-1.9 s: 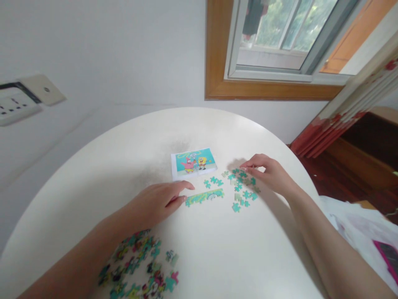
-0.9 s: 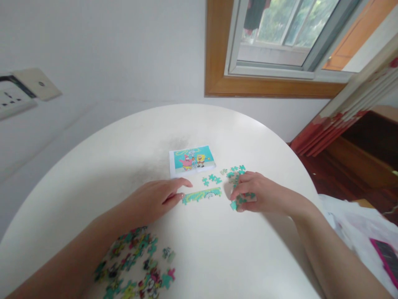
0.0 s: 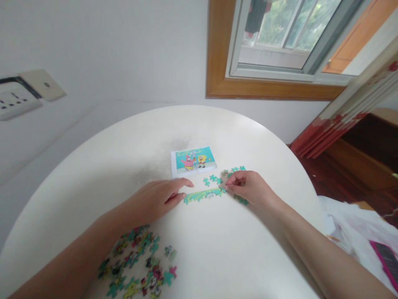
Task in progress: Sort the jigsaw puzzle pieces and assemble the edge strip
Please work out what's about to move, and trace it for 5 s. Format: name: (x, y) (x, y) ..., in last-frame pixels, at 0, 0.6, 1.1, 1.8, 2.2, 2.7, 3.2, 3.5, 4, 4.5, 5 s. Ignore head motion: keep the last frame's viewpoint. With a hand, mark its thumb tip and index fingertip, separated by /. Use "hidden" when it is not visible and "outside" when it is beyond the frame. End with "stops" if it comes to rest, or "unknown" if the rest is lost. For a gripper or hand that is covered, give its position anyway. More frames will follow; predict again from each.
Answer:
pale green jigsaw piece: (236, 196) (236, 196) (236, 196) (236, 196) (236, 196) (236, 196) (237, 195) (238, 196) (237, 190) (242, 188) (245, 190)
right hand: (227, 188)/(228, 190) (227, 186)/(228, 190) (238, 189)/(230, 191) (249, 173)/(242, 174) (250, 174)/(241, 174) (244, 188)/(237, 189) (243, 197)/(236, 196) (242, 199)/(236, 197) (242, 190)/(235, 191) (243, 189)/(238, 188) (262, 160)/(257, 160)

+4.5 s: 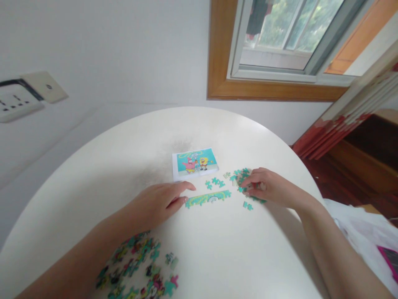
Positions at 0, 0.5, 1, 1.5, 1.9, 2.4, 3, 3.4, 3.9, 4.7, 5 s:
right hand: (246, 192)/(241, 191) (266, 162)/(260, 162) (266, 167)/(259, 165) (260, 176)/(254, 176) (253, 186)/(245, 187) (243, 193)/(232, 193) (260, 166)/(246, 158) (274, 157)/(263, 151) (272, 157)/(261, 152) (270, 159)/(259, 155) (270, 160)/(258, 156)

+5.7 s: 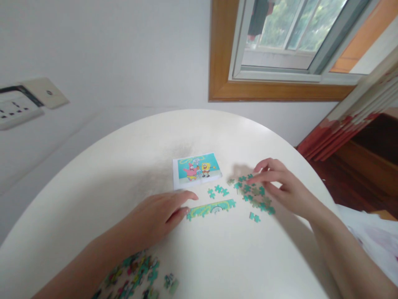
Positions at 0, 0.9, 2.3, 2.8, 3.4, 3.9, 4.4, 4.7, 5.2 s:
right hand: (265, 182)/(248, 185) (251, 199)/(235, 206) (276, 165)/(262, 164) stops

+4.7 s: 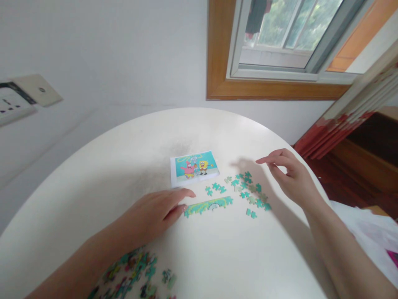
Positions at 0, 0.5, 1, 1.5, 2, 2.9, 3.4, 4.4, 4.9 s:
left hand: (182, 206)/(192, 197) (182, 204)/(192, 197) (182, 205)/(192, 196) (182, 205)/(192, 196) (182, 205)/(192, 196) (171, 206)/(186, 204) (153, 236)/(177, 228) (148, 281)/(183, 229) (142, 284)/(181, 231)

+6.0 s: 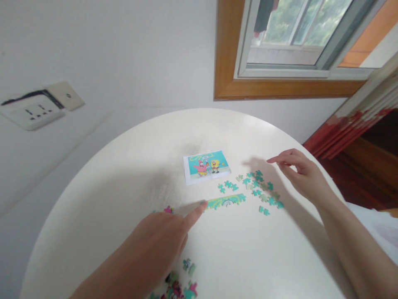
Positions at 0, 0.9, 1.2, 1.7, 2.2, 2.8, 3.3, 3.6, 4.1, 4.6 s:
left hand: (177, 228)/(203, 204) (174, 220)/(197, 195) (178, 226)/(201, 208) (178, 226)/(199, 209) (179, 224)/(198, 208) stops
right hand: (279, 162)/(269, 162) (281, 162)/(270, 161) (282, 161)/(271, 160) (284, 161)/(275, 159) (261, 185)/(255, 181) (261, 184)/(256, 184) (267, 179)/(258, 177) (269, 175)/(261, 174) (253, 180)/(245, 179) (253, 181)/(247, 180)

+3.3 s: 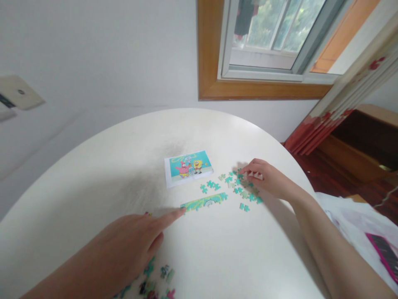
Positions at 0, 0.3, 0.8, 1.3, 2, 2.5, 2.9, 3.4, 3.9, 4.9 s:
turquoise jigsaw piece: (229, 179) (229, 179) (229, 179) (229, 181) (229, 181) (230, 182) (229, 184) (232, 188) (212, 216) (182, 225)
left hand: (157, 230)/(180, 212) (155, 231)/(179, 213) (156, 231)/(180, 212) (156, 229)/(180, 211) (157, 230)/(179, 212) (158, 231)/(181, 211) (159, 230)/(180, 211) (165, 222)/(181, 210) (209, 223)/(205, 231) (183, 228)/(176, 248)
right hand: (248, 177)/(239, 176) (249, 173)/(242, 173) (235, 179)/(227, 178) (235, 180)/(229, 180) (232, 181)/(227, 183) (231, 184)/(229, 179) (230, 184)/(231, 183) (233, 183)/(228, 183) (208, 211)/(208, 212) (214, 209)/(206, 215)

